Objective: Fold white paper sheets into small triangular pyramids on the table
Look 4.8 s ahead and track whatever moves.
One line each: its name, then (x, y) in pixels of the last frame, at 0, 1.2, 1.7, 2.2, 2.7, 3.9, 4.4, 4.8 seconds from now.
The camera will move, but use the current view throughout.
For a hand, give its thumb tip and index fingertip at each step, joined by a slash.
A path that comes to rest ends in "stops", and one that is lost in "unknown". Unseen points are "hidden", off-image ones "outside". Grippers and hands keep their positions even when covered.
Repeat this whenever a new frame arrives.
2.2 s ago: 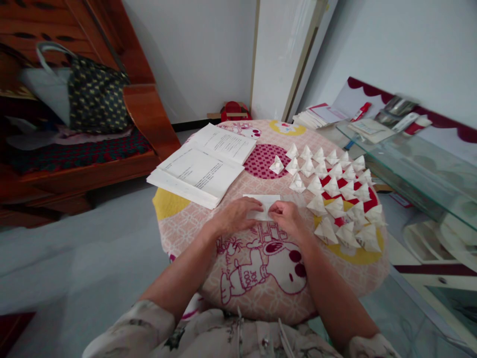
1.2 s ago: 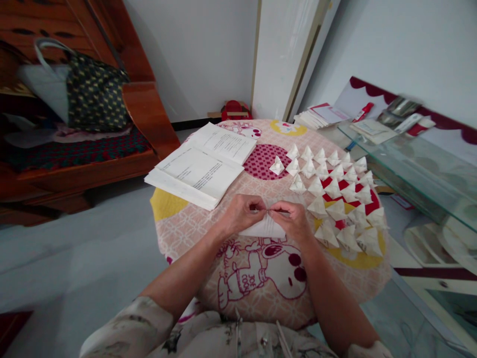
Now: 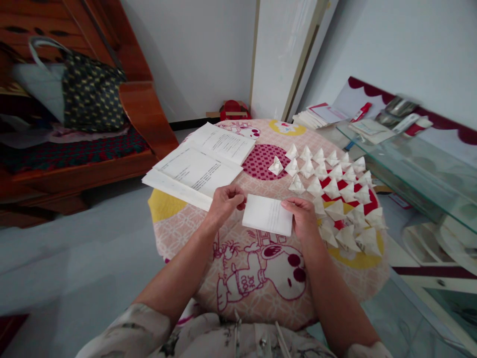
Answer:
folded white paper sheet: (268, 215) (262, 202) (266, 215) (263, 209) stops
left hand: (245, 198)/(245, 201) (254, 203)/(257, 198) (263, 235)/(272, 236) (256, 223)/(266, 224) (254, 208)/(249, 214) (250, 205)/(249, 192) stops
right hand: (282, 203)/(282, 206) (278, 205)/(279, 204) (278, 207)/(269, 206) (271, 230)/(267, 222) (275, 210)/(276, 212) (274, 204)/(274, 201) stops

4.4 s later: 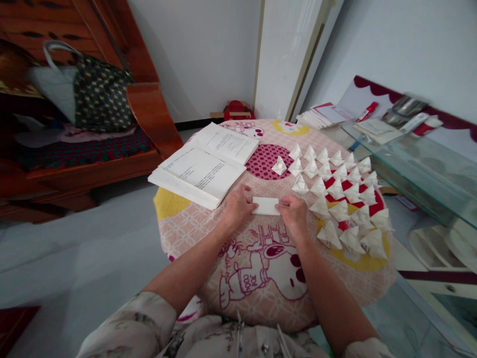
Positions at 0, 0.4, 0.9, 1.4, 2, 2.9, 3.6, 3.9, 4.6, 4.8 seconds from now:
folded white paper sheet: (266, 206) (266, 206) (266, 206) (268, 206) (268, 206) (268, 207) (268, 216) (266, 222) stops
left hand: (255, 205)/(252, 192) (255, 205)/(251, 192) (254, 204)/(252, 192) (255, 207)/(267, 205) (256, 219)/(270, 216) (256, 217)/(262, 218) (265, 207)/(267, 209) (264, 211)/(265, 215) (269, 212)/(266, 214) (269, 214)/(262, 218)
right hand: (277, 204)/(278, 202) (277, 205)/(277, 202) (277, 205)/(277, 201) (277, 205)/(277, 201) (278, 203)/(279, 202) (282, 214)/(278, 213) (277, 206)/(275, 211) (271, 209)/(272, 215) (275, 211)/(275, 215) (277, 211)/(278, 215)

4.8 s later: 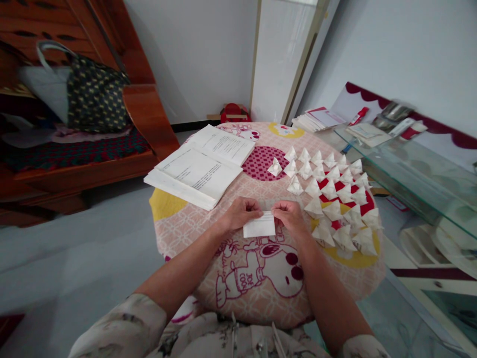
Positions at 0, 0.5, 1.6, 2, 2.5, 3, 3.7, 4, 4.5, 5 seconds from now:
folded white paper sheet: (259, 225) (257, 208) (265, 200) (262, 210) (260, 210) (264, 212) stops
left hand: (264, 214)/(258, 218) (256, 199)/(251, 203) (253, 210)/(265, 188) (249, 217)/(261, 215) (244, 221)/(252, 223) (255, 211)/(253, 213) stops
right hand: (273, 211)/(273, 215) (276, 203)/(277, 212) (274, 209)/(263, 213) (267, 224)/(259, 228) (259, 232)/(254, 234) (259, 235)/(256, 242) (260, 235)/(255, 239) (260, 233)/(256, 235) stops

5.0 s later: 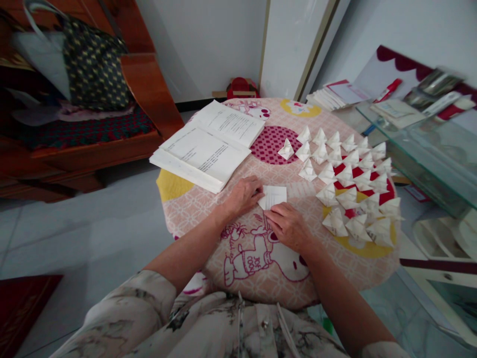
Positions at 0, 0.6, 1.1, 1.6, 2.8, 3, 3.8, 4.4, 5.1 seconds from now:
left hand: (263, 193)/(261, 195) (262, 193)/(260, 196) (261, 193)/(260, 195) (261, 192)/(260, 194) (261, 193)/(261, 193) (255, 191)/(259, 186) (255, 190)/(258, 185) (253, 194)/(259, 185) (259, 203)/(267, 204)
right hand: (268, 218)/(264, 219) (267, 218)/(264, 221) (267, 219)/(265, 222) (269, 217)/(268, 225) (263, 210)/(260, 211) (263, 210)/(260, 212) (258, 208)/(257, 207) (264, 213)/(266, 219) (268, 215)/(269, 224)

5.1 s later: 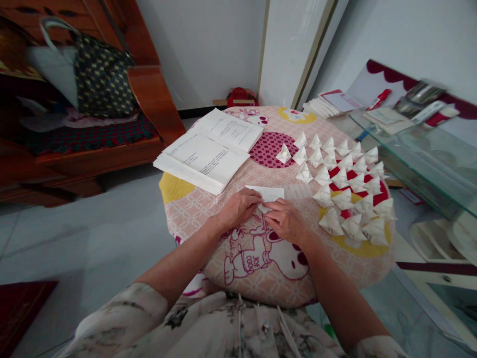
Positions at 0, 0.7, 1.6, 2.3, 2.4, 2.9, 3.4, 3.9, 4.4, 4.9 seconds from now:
left hand: (258, 205)/(265, 206) (258, 211)/(267, 211) (260, 214)/(265, 219) (260, 215)/(269, 213) stops
right hand: (267, 217)/(268, 226) (276, 214)/(265, 214) (270, 196)/(269, 201) (269, 195)/(269, 200) (269, 195)/(269, 201) (269, 195)/(270, 201) (269, 194)/(268, 201) (281, 196)/(277, 197) (271, 205)/(270, 201) (276, 200)/(273, 196)

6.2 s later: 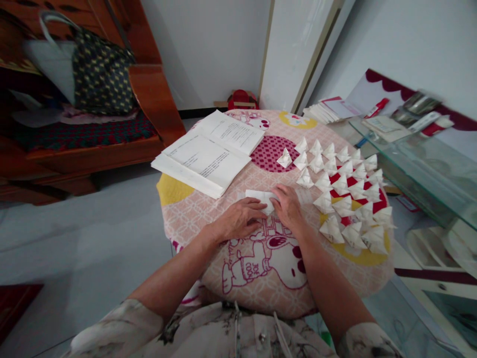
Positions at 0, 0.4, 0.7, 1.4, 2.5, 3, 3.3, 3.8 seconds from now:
right hand: (272, 198)/(268, 191) (273, 197)/(269, 192) (275, 197)/(270, 194) (283, 198)/(277, 197) (290, 197)/(283, 192) (270, 201)/(264, 192) (268, 198)/(260, 190) (265, 197)/(258, 190)

